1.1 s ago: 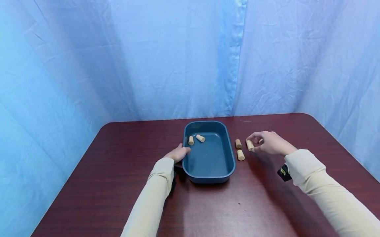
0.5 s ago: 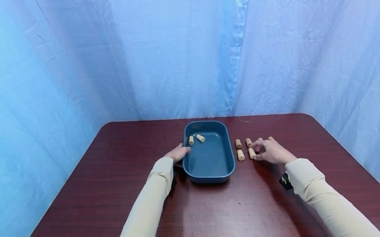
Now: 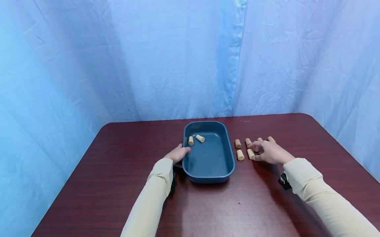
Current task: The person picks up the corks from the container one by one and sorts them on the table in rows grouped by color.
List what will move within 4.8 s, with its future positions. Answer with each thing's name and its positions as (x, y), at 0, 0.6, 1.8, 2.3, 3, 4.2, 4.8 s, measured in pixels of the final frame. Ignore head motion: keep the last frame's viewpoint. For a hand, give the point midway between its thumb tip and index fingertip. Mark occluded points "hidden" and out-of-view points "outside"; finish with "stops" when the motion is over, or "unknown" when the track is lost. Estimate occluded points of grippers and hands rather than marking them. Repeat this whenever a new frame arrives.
right hand: (252, 153) (254, 154) (252, 144) (242, 137) (223, 134) (204, 131) (200, 134)

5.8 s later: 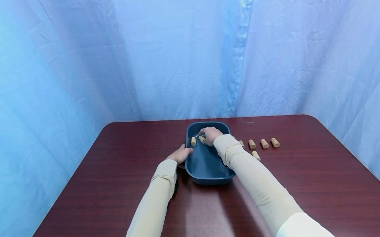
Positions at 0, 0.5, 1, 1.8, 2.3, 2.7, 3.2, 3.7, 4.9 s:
light tan cork: (202, 140) (202, 140) (204, 139) (204, 134) (204, 134) (210, 132) (219, 133) (229, 135) (257, 143)
right hand: (204, 138) (203, 139) (205, 137) (205, 134) (206, 133) (211, 132) (221, 133) (231, 134) (258, 144)

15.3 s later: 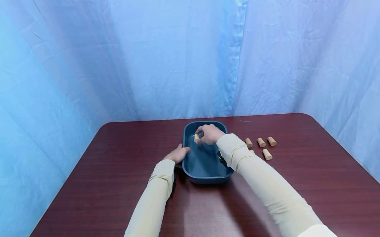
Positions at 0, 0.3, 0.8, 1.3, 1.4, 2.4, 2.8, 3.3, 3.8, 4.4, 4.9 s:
light tan cork: (197, 138) (199, 135) (209, 130) (223, 132) (228, 133) (259, 138) (267, 141) (276, 150) (277, 152) stops
right hand: (199, 138) (201, 135) (210, 131) (225, 131) (230, 132) (260, 138) (268, 142) (277, 149) (279, 152) stops

